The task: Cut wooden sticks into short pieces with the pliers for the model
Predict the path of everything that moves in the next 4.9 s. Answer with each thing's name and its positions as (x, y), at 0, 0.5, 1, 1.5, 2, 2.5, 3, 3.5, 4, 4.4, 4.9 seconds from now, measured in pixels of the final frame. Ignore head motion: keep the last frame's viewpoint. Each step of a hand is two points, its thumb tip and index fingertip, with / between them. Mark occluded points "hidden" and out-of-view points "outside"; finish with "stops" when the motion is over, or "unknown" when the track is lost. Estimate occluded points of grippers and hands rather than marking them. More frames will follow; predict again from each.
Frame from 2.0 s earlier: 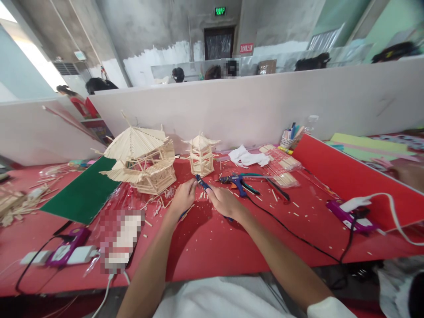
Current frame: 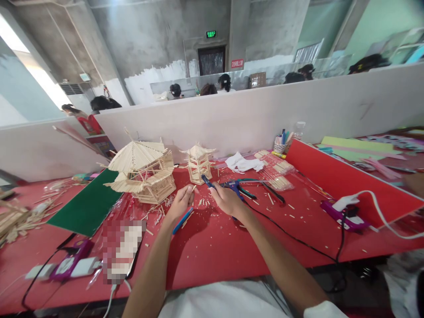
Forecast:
blue-handled cutting pliers: (215, 192) (219, 199) (225, 220) stops
thin wooden stick: (194, 188) (193, 188) (191, 186) (201, 194) (205, 192) (205, 194) (205, 195) (206, 195) (206, 195) stops
left hand: (193, 187)/(198, 194) (193, 187)/(196, 187) (195, 188)/(193, 191) (200, 193)/(198, 193) (195, 198)/(194, 198) (195, 201)/(197, 201) (194, 205)/(201, 199) (198, 205)/(206, 203) (201, 204)/(205, 204) (202, 204)/(206, 204) (195, 203)/(199, 204)
right hand: (211, 189)/(211, 192) (211, 194)/(214, 195) (219, 206)/(224, 193) (203, 202)/(202, 192) (207, 191)/(206, 192) (208, 194)/(207, 195) (210, 193)/(206, 193) (210, 193)/(207, 193) stops

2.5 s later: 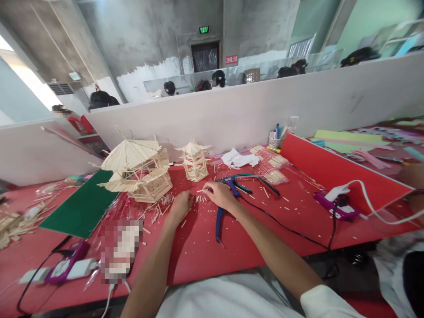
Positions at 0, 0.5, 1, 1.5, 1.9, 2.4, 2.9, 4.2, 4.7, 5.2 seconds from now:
left hand: (191, 198)/(193, 198) (191, 202)/(198, 196) (195, 202)/(203, 200) (197, 201)/(202, 201) (198, 201)/(202, 201) (192, 200)/(196, 201) (191, 198)/(195, 195) (189, 197)/(192, 195) unknown

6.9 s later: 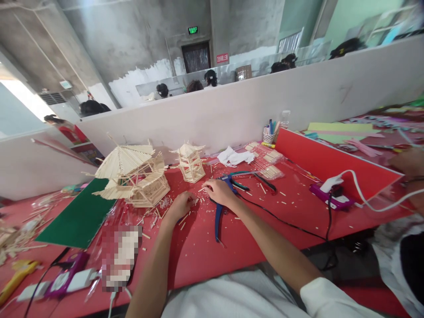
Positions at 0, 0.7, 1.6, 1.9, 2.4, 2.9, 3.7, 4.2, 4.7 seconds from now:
left hand: (191, 202)/(195, 201) (194, 194)/(196, 193) (199, 193)/(197, 191) (200, 194)/(199, 195) (200, 194)/(199, 196) (201, 194)/(197, 190) (200, 193)/(200, 193) (200, 194)/(199, 198) (200, 194)/(200, 197)

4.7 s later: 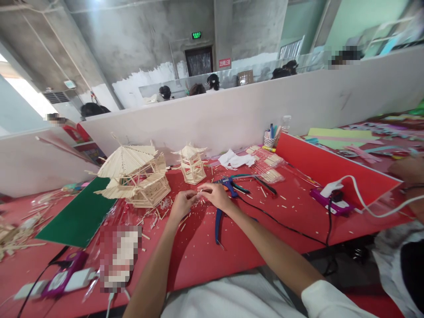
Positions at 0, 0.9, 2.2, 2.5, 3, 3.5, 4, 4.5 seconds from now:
blue-handled cutting pliers: (219, 216) (219, 216) (228, 225) (223, 198) (215, 185) (207, 192) (209, 195) (206, 199)
thin wooden stick: (198, 193) (196, 192) (191, 191) (191, 189) (191, 189) (188, 189) (192, 191) (193, 194)
left hand: (201, 195)/(201, 198) (195, 196)/(195, 201) (194, 194)/(192, 198) (194, 193)/(192, 197) (195, 194)/(193, 197) (192, 191)/(191, 194) (195, 195)/(194, 198) (196, 199)/(194, 201)
right hand: (199, 192)/(197, 190) (205, 191)/(203, 186) (221, 223)/(213, 204) (212, 189)/(207, 177) (208, 179)/(206, 182) (200, 193)/(204, 195) (201, 196)/(206, 199) (200, 199)/(207, 206)

